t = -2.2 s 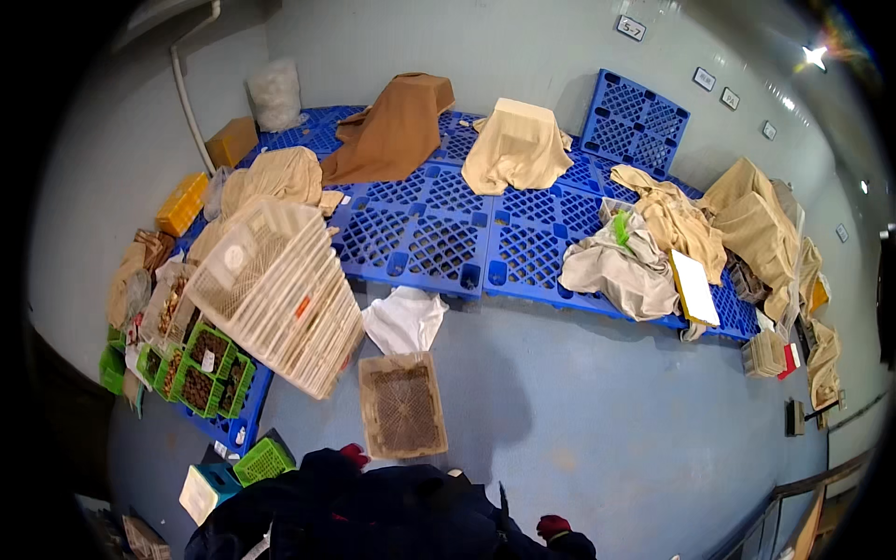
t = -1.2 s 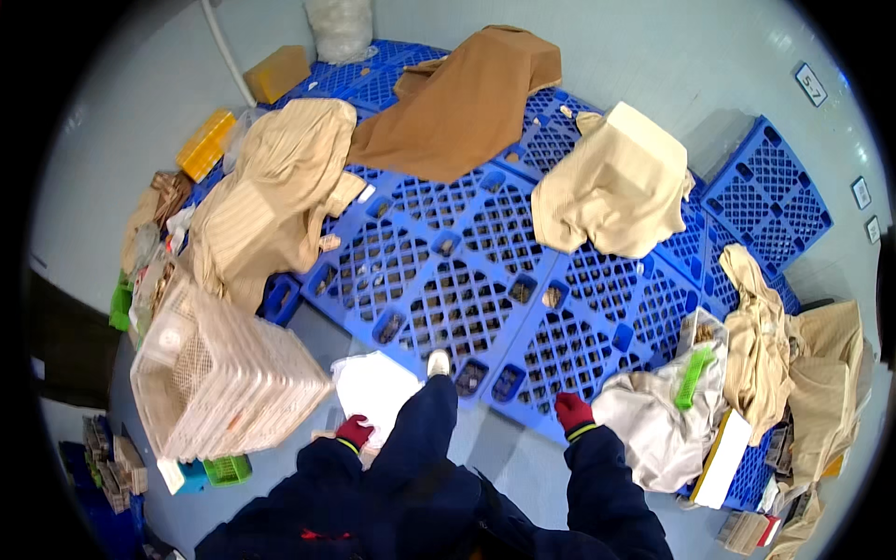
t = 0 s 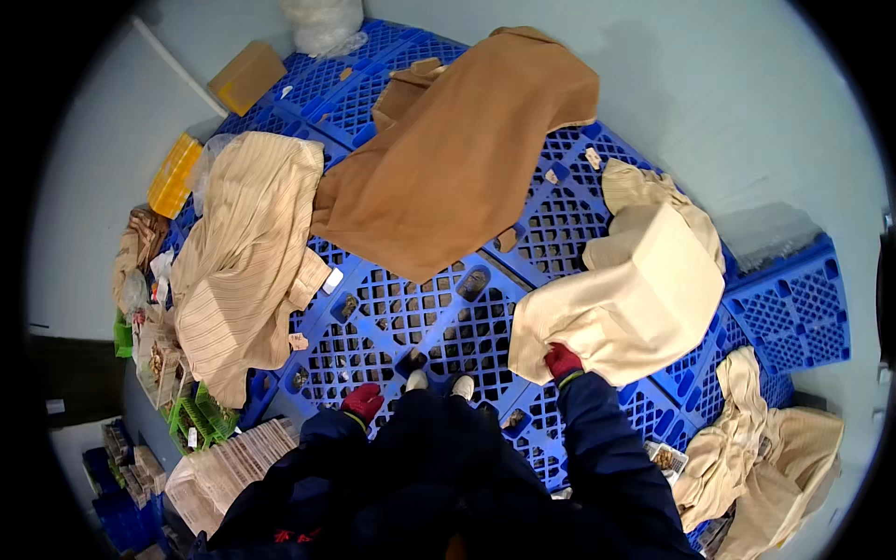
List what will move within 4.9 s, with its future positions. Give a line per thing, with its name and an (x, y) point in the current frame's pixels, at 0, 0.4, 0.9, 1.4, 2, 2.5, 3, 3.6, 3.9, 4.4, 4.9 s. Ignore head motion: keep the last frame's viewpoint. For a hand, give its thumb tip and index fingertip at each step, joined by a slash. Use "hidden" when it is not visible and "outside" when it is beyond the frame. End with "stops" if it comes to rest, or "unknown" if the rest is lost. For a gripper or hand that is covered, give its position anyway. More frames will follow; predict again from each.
brown blanket: (455, 157) (455, 157) (455, 157) (464, 151) (467, 112) (457, 78) (448, 79) (432, 96) (430, 112) (430, 112) (387, 144)
cream cloth: (630, 305) (637, 282) (486, 273) stops
left hand: (381, 409)/(378, 398) (411, 372)/(413, 363) (469, 281)/(463, 277) (516, 249)/(508, 251) (406, 177)/(407, 178) (456, 156)/(474, 158) (413, 82)/(409, 83) (480, 158)/(476, 158) (495, 186)/(495, 188) (487, 187)/(480, 189) (478, 195)/(468, 195)
right hand: (543, 357)/(546, 348) (529, 274)/(537, 255) (527, 197)/(546, 183) (517, 184)/(524, 185) (526, 94)/(511, 96) (511, 57)/(499, 57) (524, 85)/(521, 74) (520, 99)/(519, 99) (503, 125)/(514, 129) (394, 171)/(379, 162) (386, 176)/(384, 175)

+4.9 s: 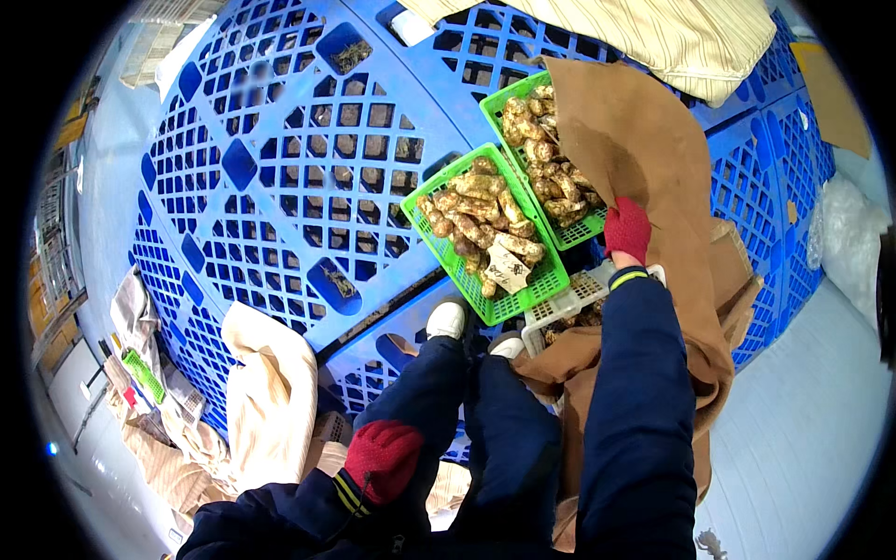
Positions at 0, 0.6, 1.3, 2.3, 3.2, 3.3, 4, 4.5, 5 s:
brown blanket: (672, 252) (685, 272) (680, 289) stops
green basket of mushrooms: (484, 232) (484, 232) (484, 232) (472, 243) (345, 315) (325, 331) (330, 333) (430, 250) (456, 254)
left hand: (412, 458)/(419, 442) (424, 465)/(430, 449) (421, 473)/(426, 462) (420, 478)/(425, 464) (453, 490)/(457, 472) (455, 490)/(458, 473) (451, 483)/(454, 469) (415, 478)/(421, 466) (408, 462)/(414, 445)
right hand: (611, 210)/(616, 207) (717, 253)/(714, 250) (565, 272)/(578, 254) (550, 275)/(559, 252) (509, 341)/(514, 327) (502, 348)/(507, 334) (497, 319)/(499, 302) (508, 268)/(512, 256) (539, 242)/(550, 238)

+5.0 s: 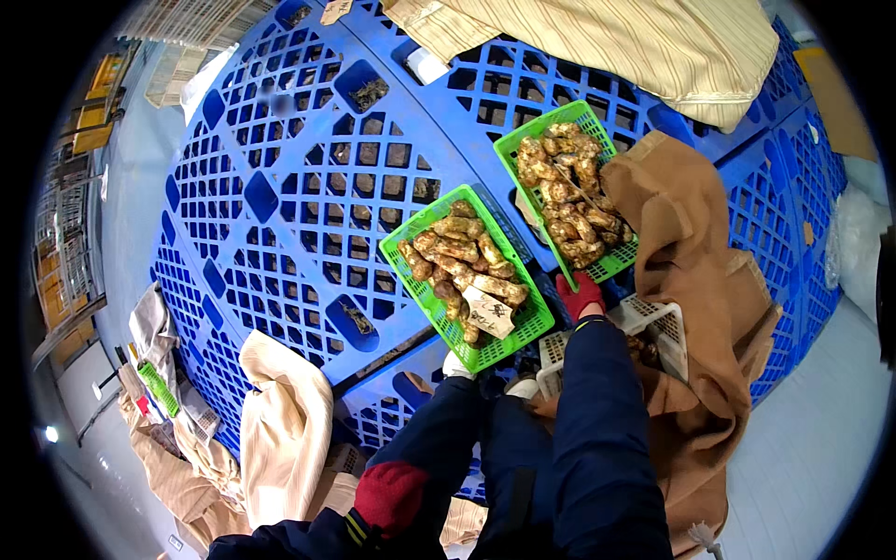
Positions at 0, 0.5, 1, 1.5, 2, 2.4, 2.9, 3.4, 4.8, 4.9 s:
brown blanket: (696, 308) (696, 308) (696, 308) (696, 308) (696, 308) (696, 308) (691, 430) (704, 445) (689, 411) (689, 411)
green basket of mushrooms: (568, 193) (561, 226) (483, 472) (489, 545) outside (405, 488) (433, 475) (458, 462) (418, 433) (414, 432)
white basket of dark mushrooms: (633, 343) (633, 343) (633, 343) (633, 343) (633, 343) (633, 343) (633, 343) (633, 343) (638, 388) (641, 391)
handwritten cardboard label: (575, 188) (574, 222) (469, 471) (471, 527) (468, 468) (364, 453) (381, 445) (399, 437) (377, 422) (373, 421)
left hand: (417, 491)/(424, 476) (447, 509)/(446, 489) (461, 413)/(475, 419) (467, 469)/(471, 464) (399, 467)/(407, 471) (360, 465)/(375, 449) unknown
right hand: (562, 279)/(574, 275) (564, 325)/(574, 315) (559, 446)/(563, 427) (560, 477)/(574, 448) (533, 475)/(539, 456) (481, 496)/(483, 462) (568, 434)/(577, 410) (595, 541)/(606, 525) (573, 418)/(564, 413) (574, 418)/(566, 412)

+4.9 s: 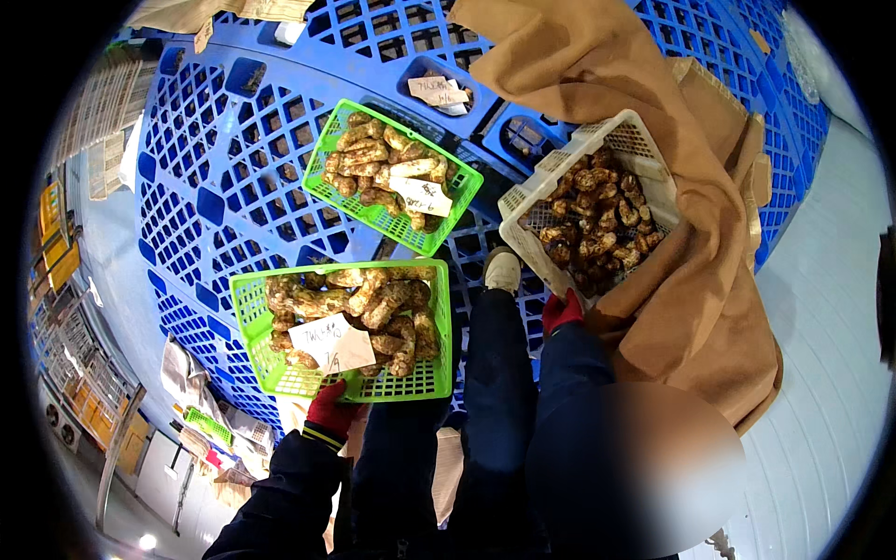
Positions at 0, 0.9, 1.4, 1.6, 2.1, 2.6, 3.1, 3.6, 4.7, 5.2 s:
brown blanket: (696, 245) (702, 274) (700, 240) (726, 236) stops
green basket of mushrooms: (344, 330) (366, 326) (391, 307) (388, 300) (348, 304) (322, 326) (315, 321) (327, 318) (308, 329) (316, 322)
white basket of dark mushrooms: (594, 213) (605, 330) stops
handwritten cardboard label: (332, 343) (350, 338) (373, 321) (373, 320) (281, 402) (291, 343) (253, 499) (250, 486) (241, 437) (265, 342)
left hand: (340, 383)/(351, 367) (350, 379)/(357, 361) (376, 370)/(389, 357) (374, 378)/(388, 364) (363, 410)/(372, 370) (359, 421)/(359, 395) (342, 423)/(352, 397) (353, 431)/(361, 399) (337, 440)/(346, 405) (319, 423)/(335, 397)
right hand: (572, 287)/(563, 284) (627, 335)/(649, 315) (601, 343)/(608, 327) (567, 340)/(570, 321) (361, 440)/(319, 418) (501, 548)/(502, 451) outside (346, 526)/(289, 512) (360, 520)/(316, 488) (399, 538)/(386, 519)

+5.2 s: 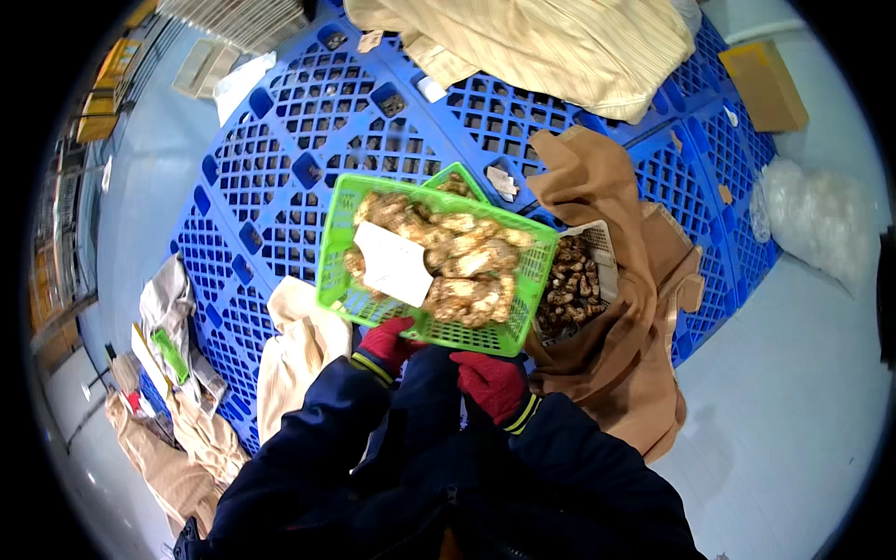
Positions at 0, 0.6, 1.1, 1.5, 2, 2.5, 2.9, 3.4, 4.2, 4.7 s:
green basket of mushrooms: (437, 263) (387, 313) (422, 273) (400, 253) (393, 281) (389, 277) (388, 274) (391, 279) (381, 286) (377, 286)
handwritten cardboard label: (393, 263) (350, 314) (377, 268) (345, 238) (331, 259) (336, 268) (333, 249) (327, 254) (327, 280) (328, 285)
handful of mushrooms: hidden hidden hidden (400, 254) (376, 307) (338, 320) (307, 331) (399, 271) (428, 306) hidden
left hand: (406, 322)/(414, 314) (366, 370)/(374, 361) (382, 330)/(387, 316) (383, 332)/(371, 303) (385, 336)/(381, 294) (456, 339)/(446, 314) (285, 320)/(296, 276) (409, 284)/(398, 241) (434, 312)/(430, 280) (459, 342)/(434, 288)
right hand: (462, 378)/(458, 364) (461, 368)/(468, 338) (501, 350)/(498, 323) (488, 337)/(487, 309) (479, 345)/(476, 317) (469, 345)/(466, 316) (472, 346)/(476, 321) (470, 344)/(472, 307) (460, 341)/(454, 311) (469, 329)/(456, 305)

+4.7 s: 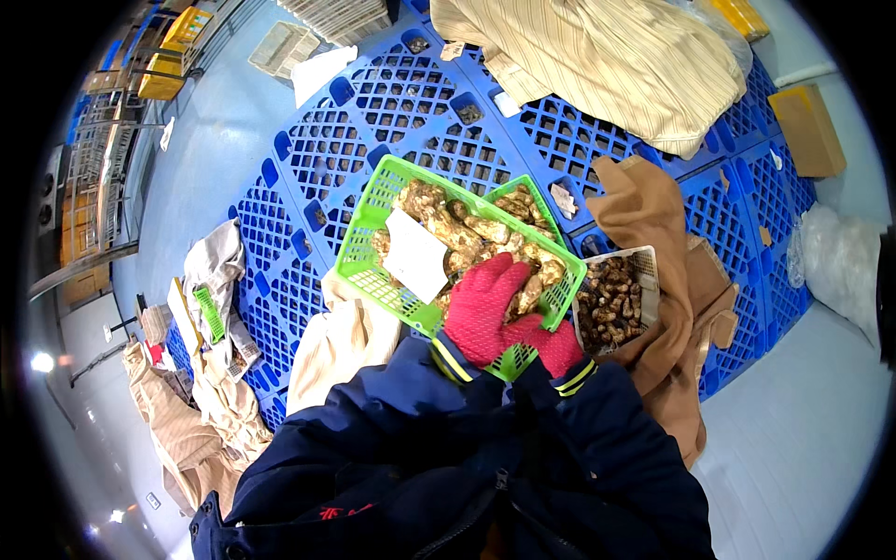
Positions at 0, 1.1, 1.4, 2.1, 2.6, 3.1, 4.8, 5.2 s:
green basket of mushrooms: (459, 263) (493, 268) (497, 266) (471, 298) (449, 336) (460, 312) (453, 331) (469, 319)
handwritten cardboard label: (414, 255) (419, 233) (399, 215) (400, 251) (380, 299) (398, 270) (404, 279) (430, 283)
left hand: (532, 315)/(522, 264) (402, 285)/(420, 261) (404, 274)/(412, 240) (455, 277)/(470, 256) (439, 313)/(447, 296) (453, 312)/(446, 283) (433, 288)/(430, 291) (463, 327)/(452, 352)
right hand: (536, 313)/(525, 293) (552, 340)/(551, 324) (553, 343)/(552, 328) (539, 362)/(540, 355) (513, 379)/(509, 361) (523, 363)/(524, 341) (518, 374)/(519, 350) (522, 373)/(521, 353)

